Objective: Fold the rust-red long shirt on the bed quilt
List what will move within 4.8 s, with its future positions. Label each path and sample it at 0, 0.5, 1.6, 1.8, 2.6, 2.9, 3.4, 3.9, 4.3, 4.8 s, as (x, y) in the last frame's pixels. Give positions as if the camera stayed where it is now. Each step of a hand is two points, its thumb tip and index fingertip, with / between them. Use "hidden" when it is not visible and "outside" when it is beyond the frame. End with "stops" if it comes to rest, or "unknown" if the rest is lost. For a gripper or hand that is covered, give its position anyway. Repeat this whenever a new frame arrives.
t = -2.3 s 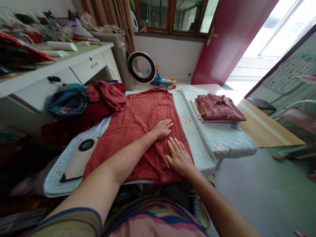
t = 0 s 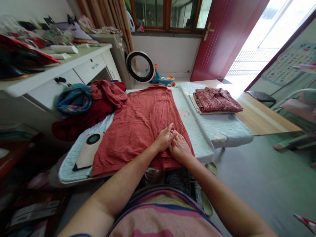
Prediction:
left hand: (176, 133)/(174, 124) (175, 146)/(174, 134) (166, 132)/(162, 123) (166, 128)/(161, 124) (166, 119)/(161, 112) (164, 110)/(163, 109) (160, 111)/(161, 107) (160, 108)/(161, 106) (163, 112)/(163, 107) (170, 115)/(163, 107)
right hand: (167, 143)/(167, 133) (178, 135)/(174, 134) (165, 124)/(170, 117) (170, 118)/(170, 118) (168, 116)/(170, 111) (169, 107)/(167, 107) (164, 109)/(165, 106) (166, 105)/(166, 106) (164, 101)/(164, 100) (160, 96)/(163, 93)

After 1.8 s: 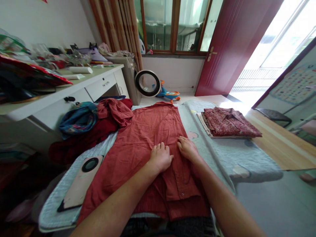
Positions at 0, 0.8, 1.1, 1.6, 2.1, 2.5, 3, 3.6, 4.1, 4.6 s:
left hand: (173, 153)/(168, 148) (173, 141)/(167, 133) (171, 131)/(170, 129) (166, 131)/(167, 126) (166, 128)/(168, 125) (170, 132)/(169, 126) (177, 136)/(170, 126) (174, 133)/(166, 125) (174, 134)/(166, 125) (171, 133)/(166, 125)
right hand: (178, 141)/(177, 139) (175, 138)/(177, 131) (176, 127)/(174, 126) (171, 129)/(172, 124) (172, 124)/(172, 125) (170, 119)/(171, 118) (167, 114)/(170, 111) (167, 116)/(167, 113) (168, 113)/(169, 109) (173, 133)/(173, 127)

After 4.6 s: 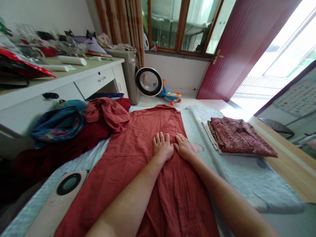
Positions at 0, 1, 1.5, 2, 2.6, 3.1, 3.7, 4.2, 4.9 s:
rust-red long-sleeved shirt: (147, 159) (149, 164) (145, 169) (142, 164) (146, 161) (146, 162) (149, 163) (147, 165) (151, 169)
left hand: (172, 144)/(167, 134) (173, 154)/(169, 144) (173, 175)/(165, 155) (162, 167)/(162, 155) (109, 124)/(102, 116) (120, 126)/(118, 116) (140, 150)/(145, 145) (123, 153)/(121, 145) (106, 167)/(106, 161)
right hand: (175, 143)/(175, 136) (183, 197)/(182, 177) (177, 186)/(174, 172) (164, 145)/(162, 140) (164, 145)/(163, 140) (165, 144)/(162, 138) (161, 148)/(158, 136) (155, 137)/(152, 135) (182, 131)/(182, 129)

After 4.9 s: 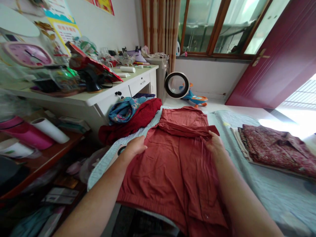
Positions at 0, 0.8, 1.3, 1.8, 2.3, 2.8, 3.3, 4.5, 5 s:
rust-red long-sleeved shirt: (177, 158) (184, 161) (194, 160) (193, 160) (192, 159) stops
left hand: (145, 147)/(145, 143) (158, 155)/(162, 149) (191, 178)/(190, 165) (165, 158)/(165, 151) (162, 157)/(164, 148) (167, 158)/(167, 157) (171, 162)/(169, 159) (169, 156)/(167, 157) (169, 158)/(167, 157)
right hand: (208, 132)/(209, 130) (227, 128)/(225, 126) (241, 140)/(240, 138) (230, 147)/(245, 142) (177, 165)/(172, 159) (178, 165)/(174, 158) (177, 165)/(174, 159) (191, 174)/(194, 162) (204, 174)/(210, 166)

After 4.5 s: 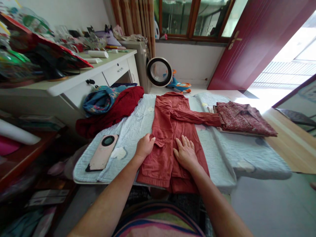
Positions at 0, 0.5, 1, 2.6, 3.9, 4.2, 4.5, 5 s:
left hand: (154, 138)/(152, 139) (154, 139)/(153, 139) (154, 139)/(153, 138) (152, 157)/(148, 142) (153, 178)/(149, 156) (148, 159)/(149, 152) (154, 152)/(154, 141) (168, 162)/(166, 147)
right hand: (174, 149)/(176, 139) (185, 146)/(189, 139) (181, 147)/(181, 142) (166, 157)/(164, 144) (169, 162)/(168, 152) (168, 161)/(166, 155) (172, 142)/(173, 136) (180, 143)/(178, 138)

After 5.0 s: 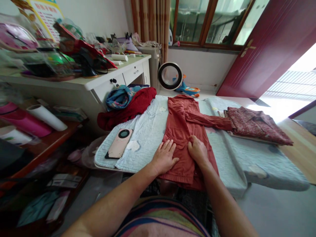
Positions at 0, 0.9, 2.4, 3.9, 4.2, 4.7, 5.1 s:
left hand: (178, 159)/(176, 145) (179, 154)/(179, 141) (179, 154)/(179, 142) (169, 133)/(167, 127) (167, 136)/(167, 128) (176, 144)/(178, 145) (183, 156)/(181, 141)
right hand: (191, 142)/(189, 137) (194, 141)/(194, 137) (195, 150)/(199, 143) (191, 140)/(193, 135) (192, 142)/(194, 135) (192, 154)/(189, 147) (194, 166)/(190, 154)

